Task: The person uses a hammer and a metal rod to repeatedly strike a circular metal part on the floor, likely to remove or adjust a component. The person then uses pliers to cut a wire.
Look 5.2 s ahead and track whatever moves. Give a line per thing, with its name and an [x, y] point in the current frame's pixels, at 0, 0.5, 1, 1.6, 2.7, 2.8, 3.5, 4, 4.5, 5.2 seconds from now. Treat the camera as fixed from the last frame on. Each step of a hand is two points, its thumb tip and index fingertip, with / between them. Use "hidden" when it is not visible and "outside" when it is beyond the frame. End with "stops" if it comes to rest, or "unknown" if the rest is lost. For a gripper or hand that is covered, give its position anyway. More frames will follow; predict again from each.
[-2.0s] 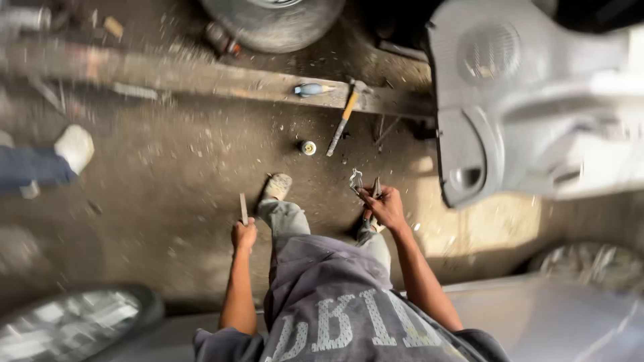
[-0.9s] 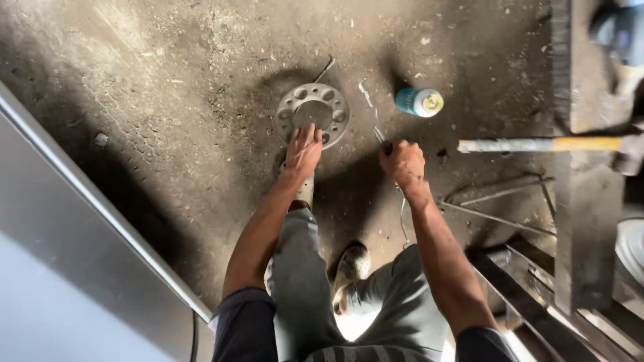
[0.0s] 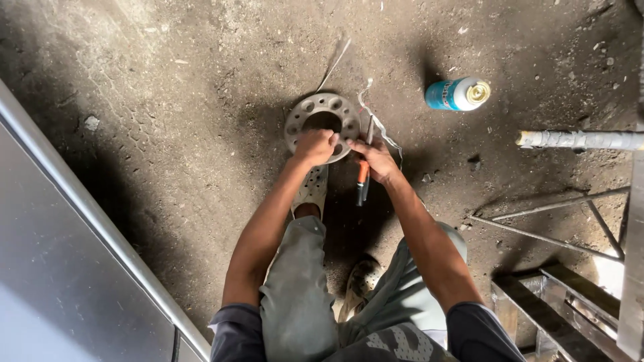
yellow-handled ball-peen hammer: [582, 141] [582, 141] [582, 141] [582, 141] [582, 141] [582, 141] [616, 158] [521, 163] [365, 138] [368, 128]
metal ring with bolt holes: [322, 127] [331, 123] [349, 107] [318, 108] stops
orange-and-black pliers: [364, 166] [362, 155] [365, 116] [338, 78] [397, 119] [386, 142] [392, 168] stops
bent twisted wire: [380, 126] [351, 104] [347, 184] hidden [368, 97] [383, 99] [323, 150] stops
thin metal rod with red mark: hidden hidden [292, 125] [249, 111] [313, 125] [315, 129] [302, 164] [301, 160] [314, 145] [311, 152]
plain thin metal rod: [335, 63] [335, 63] [335, 63] [335, 63] [375, 57] stops
left hand: [337, 136]/[330, 142] [319, 158]/[322, 135] [278, 162]/[279, 157] [260, 139]/[268, 136] [295, 152]/[298, 144] [300, 151]/[300, 143] [288, 176]/[288, 171] [297, 170]/[296, 165] [306, 163]/[306, 158] [306, 159]/[306, 154]
right hand: [349, 142]/[351, 137] [343, 132]/[350, 145] [344, 124]/[356, 121] [329, 83]/[328, 74] [383, 117]/[390, 107] [380, 149]/[394, 149] outside/[643, 143] [489, 154]/[485, 160] [361, 155]/[372, 152] [361, 138]/[371, 143]

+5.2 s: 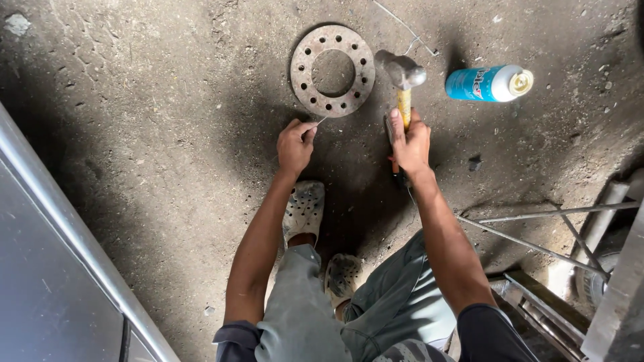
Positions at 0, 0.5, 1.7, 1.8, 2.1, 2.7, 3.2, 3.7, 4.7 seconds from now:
yellow-handled ball-peen hammer: [404, 101] [415, 123] [422, 116] [416, 119] [418, 122] [418, 122] [418, 122] [408, 114] [379, 84]
metal ring with bolt holes: [333, 71] [334, 76] [352, 98] [352, 98] [352, 98] [352, 98] [349, 101] [311, 90] [305, 108]
thin metal rod with red mark: [321, 121] [338, 105] [329, 98] [325, 96] [304, 100] [299, 108] [315, 94] [320, 111] [318, 102]
left hand: [314, 128]/[315, 122] [341, 127]/[327, 105] [319, 118]/[319, 111] [314, 120]/[313, 114] [297, 122]/[296, 117] [290, 127]/[289, 122] [314, 120]/[304, 109] [312, 120]/[311, 116] [309, 109]/[309, 106]
right hand: [393, 111]/[399, 121] [409, 133]/[415, 142] [415, 130]/[421, 134] [411, 134]/[419, 132] [399, 227]/[417, 207] [401, 239]/[406, 203] [360, 133]/[385, 114] [368, 139]/[390, 120] [387, 104]/[395, 115]

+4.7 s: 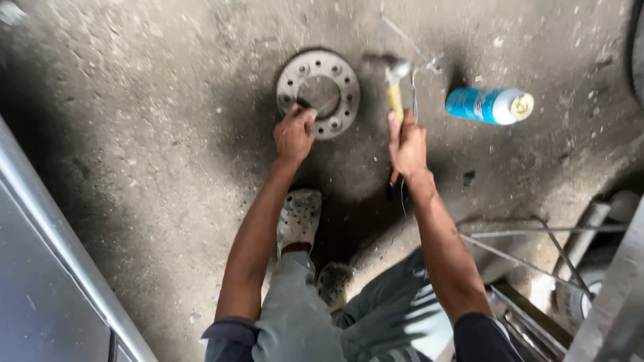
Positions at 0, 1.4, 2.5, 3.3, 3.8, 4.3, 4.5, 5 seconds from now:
yellow-handled ball-peen hammer: [394, 97] [391, 115] [376, 116] [364, 147] [375, 153] [355, 140] [352, 130] [337, 123]
thin metal rod with red mark: [322, 109] [321, 135] [309, 125] [304, 130] stops
left hand: [312, 116]/[313, 112] [322, 139]/[308, 137] [304, 127]/[301, 127] [291, 136]/[291, 134] stops
right hand: [391, 115]/[398, 126] [385, 133]/[392, 145] [382, 129]/[390, 134] [358, 141]/[369, 146] [361, 147]/[371, 149] [359, 150]/[367, 153] [366, 144]/[371, 151] [354, 140]/[364, 146]

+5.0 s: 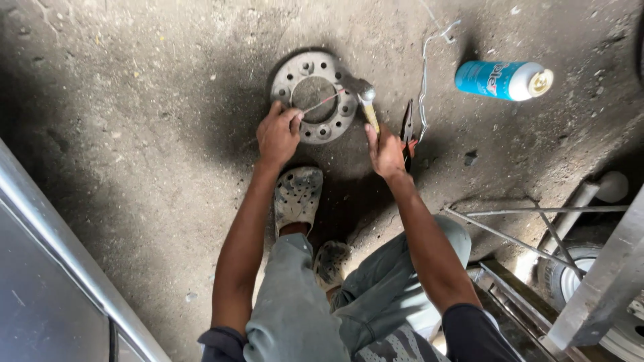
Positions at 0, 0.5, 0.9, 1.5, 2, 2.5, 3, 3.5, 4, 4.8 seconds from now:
yellow-handled ball-peen hammer: [369, 113] [367, 114] [420, 119] [409, 122] [416, 132] [454, 127] [417, 97] [405, 105] [387, 104] [377, 109]
thin metal rod with red mark: [312, 109] [310, 110] [310, 109] [309, 108] [311, 111] [309, 108] [311, 94] [315, 104] stops
right hand: [367, 127]/[377, 133] [364, 129]/[373, 133] [399, 135]/[395, 149] [387, 132]/[389, 144] [391, 139]/[390, 153] [406, 129]/[400, 149] [385, 124]/[391, 142] [386, 127]/[396, 133] [381, 121]/[390, 132] [370, 124]/[379, 134]

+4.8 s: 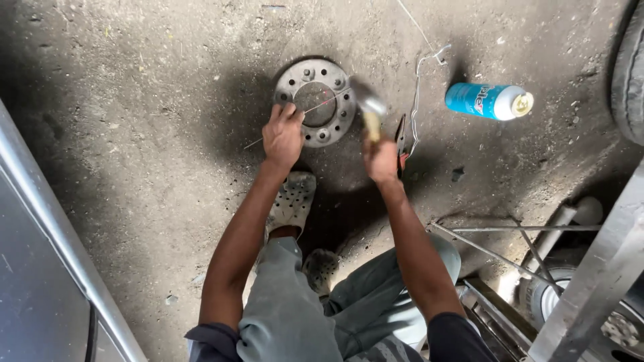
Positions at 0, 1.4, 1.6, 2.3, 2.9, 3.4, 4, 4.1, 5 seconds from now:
yellow-handled ball-peen hammer: [371, 119] [416, 102] [434, 122] [363, 118] [363, 121] [382, 118] [394, 112] [446, 110] [355, 118]
left hand: [298, 131]/[300, 116] [298, 132]/[298, 118] [297, 128]/[297, 115] [305, 119]/[304, 113] [311, 114]/[309, 112] [310, 116]/[305, 114] [310, 111]/[305, 108] [308, 111]/[302, 110] [305, 114]/[307, 107]
right hand: [365, 132]/[372, 142] [398, 122]/[396, 140] [399, 120]/[393, 142] [359, 138]/[367, 144] [359, 135]/[365, 143] [364, 131]/[368, 139] [385, 139]/[389, 153] [418, 134]/[413, 154] [352, 136]/[358, 140]

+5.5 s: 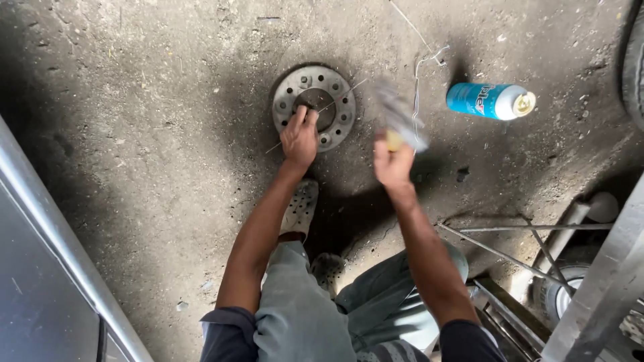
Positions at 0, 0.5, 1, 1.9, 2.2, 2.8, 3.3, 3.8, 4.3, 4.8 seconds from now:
yellow-handled ball-peen hammer: [396, 129] [427, 144] [477, 149] [398, 113] [484, 151] [476, 139] [409, 98] [375, 112] [363, 132] [359, 124]
right hand: [379, 138]/[381, 144] [390, 135]/[388, 143] [426, 138]/[426, 147] [388, 135]/[390, 146] [424, 133]/[427, 145] [420, 125]/[419, 139] [391, 130]/[391, 144] [375, 135]/[383, 138] [362, 146]/[372, 150] [356, 143]/[365, 145]

